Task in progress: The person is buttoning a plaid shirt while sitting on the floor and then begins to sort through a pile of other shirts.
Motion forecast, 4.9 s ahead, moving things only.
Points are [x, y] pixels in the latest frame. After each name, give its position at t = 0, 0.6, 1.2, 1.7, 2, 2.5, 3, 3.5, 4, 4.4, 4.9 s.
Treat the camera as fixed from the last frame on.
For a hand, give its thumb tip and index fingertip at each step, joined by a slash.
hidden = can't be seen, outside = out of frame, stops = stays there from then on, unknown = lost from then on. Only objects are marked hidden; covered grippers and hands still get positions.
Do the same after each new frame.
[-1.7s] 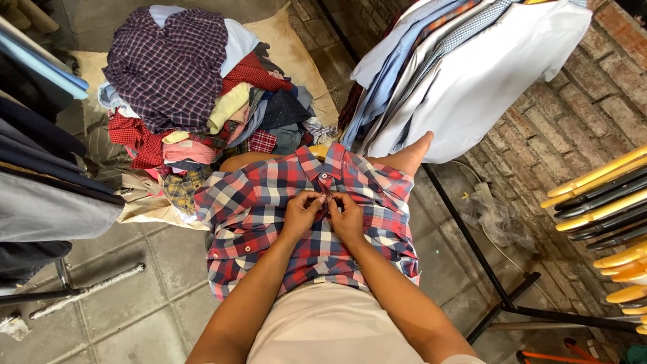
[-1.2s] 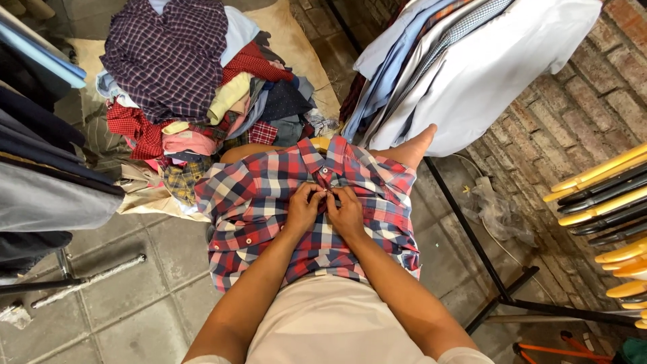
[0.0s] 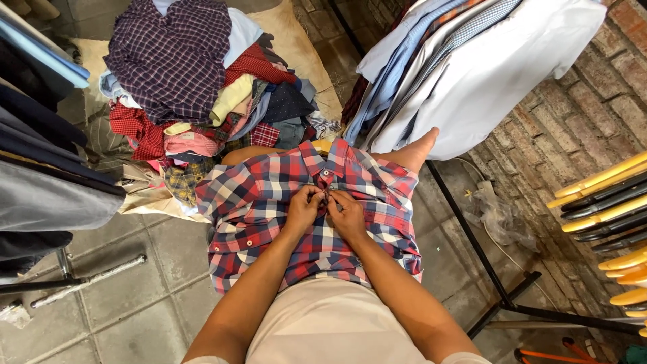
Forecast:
red, navy and white plaid shirt: [316, 214] [317, 212] [316, 212] [318, 211] [318, 213] [319, 212] [316, 210] [316, 211] [316, 209] [316, 207] [320, 199]
left hand: [323, 194]/[323, 194] [328, 192]/[326, 188] [325, 190]/[325, 191] [322, 187]/[324, 189] [324, 190]/[328, 191] [325, 192]/[322, 186] [318, 171]/[314, 168] [312, 213]/[309, 209] [304, 216]/[300, 215] [326, 192]/[325, 190] [325, 191]/[327, 190]
right hand: [329, 199]/[326, 194] [330, 196]/[330, 190] [341, 185]/[340, 185] [325, 196]/[326, 195] [327, 193]/[330, 195] [328, 194]/[325, 190] [348, 201]/[356, 199] [336, 220]/[338, 222] [351, 202]/[347, 203] [364, 183]/[360, 189] [331, 195]/[332, 194]

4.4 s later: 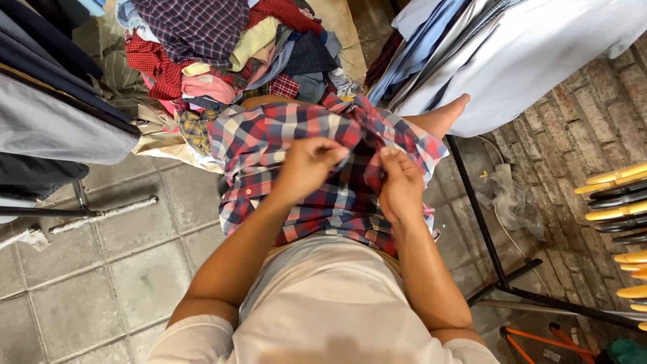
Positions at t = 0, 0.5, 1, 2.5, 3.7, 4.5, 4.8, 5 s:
right hand: [387, 150]/[382, 156] [346, 160]/[347, 159] [348, 158]/[347, 158] [347, 157]/[348, 156] [345, 158]/[349, 156] [342, 160]/[343, 160] [349, 158]/[349, 154] [349, 158]/[347, 152]

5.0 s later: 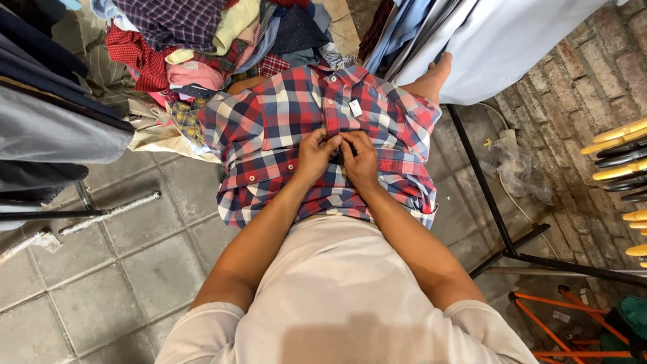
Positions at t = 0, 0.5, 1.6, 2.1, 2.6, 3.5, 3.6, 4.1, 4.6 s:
left hand: [340, 138]/[336, 135] [338, 121]/[337, 113] [339, 154]/[334, 161] [334, 143]/[337, 143] [334, 137]/[336, 139] stops
right hand: [341, 140]/[338, 135] [354, 158]/[358, 153] [362, 144]/[366, 143] [338, 149]/[341, 146] [340, 145]/[341, 142] [343, 145]/[340, 142] [344, 146]/[341, 142] [341, 144]/[342, 142] [343, 143]/[345, 138]

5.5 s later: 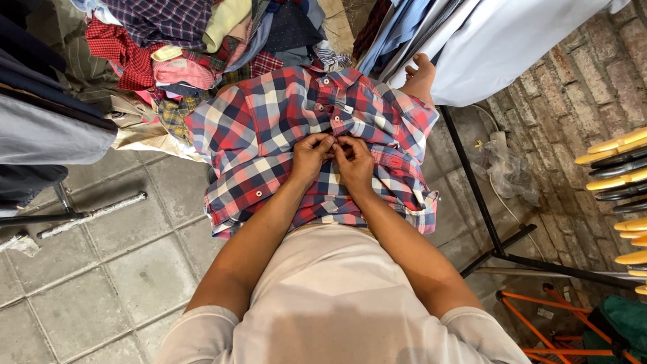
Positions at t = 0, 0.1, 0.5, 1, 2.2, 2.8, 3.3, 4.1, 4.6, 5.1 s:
left hand: [330, 136]/[331, 137] [330, 136]/[331, 138] [328, 137]/[332, 139] [331, 140]/[334, 138] [331, 143]/[334, 143] [334, 143]/[335, 142] [332, 123]/[334, 118] [313, 166]/[313, 167] [334, 137]/[339, 139] [325, 147]/[328, 146]
right hand: [335, 146]/[339, 138] [334, 146]/[338, 139] [334, 146]/[337, 143] [336, 146]/[340, 144] [334, 150]/[339, 146] [341, 144]/[339, 142] [349, 168]/[355, 159] [352, 148]/[353, 155] [336, 144]/[338, 147] [330, 153]/[334, 154]

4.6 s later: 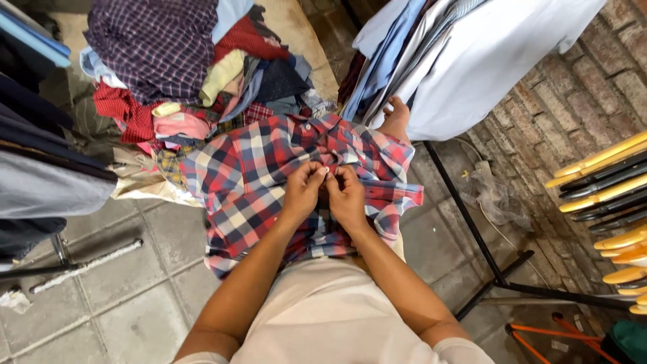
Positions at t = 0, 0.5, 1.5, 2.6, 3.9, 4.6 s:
left hand: [323, 170]/[327, 172] [317, 180]/[320, 179] [320, 179]/[322, 178] [319, 180]/[321, 182] [293, 208]/[292, 206] [318, 186]/[319, 187]
right hand: [325, 176]/[327, 179] [320, 185]/[324, 185] [324, 185]/[325, 181] [325, 184]/[327, 182] [352, 207]/[356, 208] [329, 187]/[332, 187]

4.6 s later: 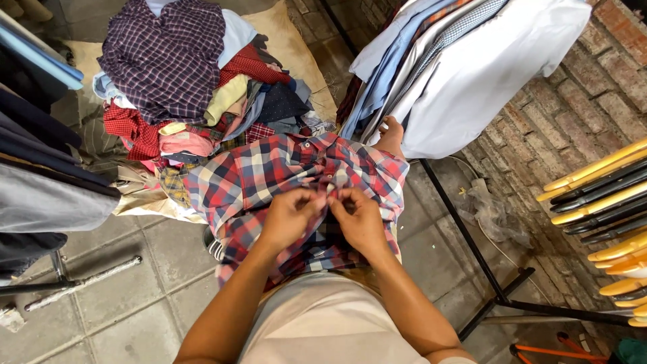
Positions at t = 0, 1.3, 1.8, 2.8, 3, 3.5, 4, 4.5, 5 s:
red, navy and white plaid shirt: [301, 204] [304, 208] [304, 207] [308, 209] [308, 209] [306, 211] [306, 216] [306, 219] [304, 205]
left hand: [321, 201]/[321, 203] [319, 201]/[321, 201] [323, 200]/[322, 197] [323, 202]/[323, 199] [318, 197]/[315, 198] [302, 230]/[296, 219] [315, 245]/[303, 218] [292, 232]/[297, 226] [323, 211]/[320, 209]
right hand: [331, 202]/[334, 203] [325, 205]/[321, 201] [326, 202]/[326, 198] [325, 209]/[320, 199] [331, 220]/[333, 203] [354, 237]/[363, 234] [366, 235]/[370, 239] [393, 233]/[394, 230] [365, 211]/[362, 203]

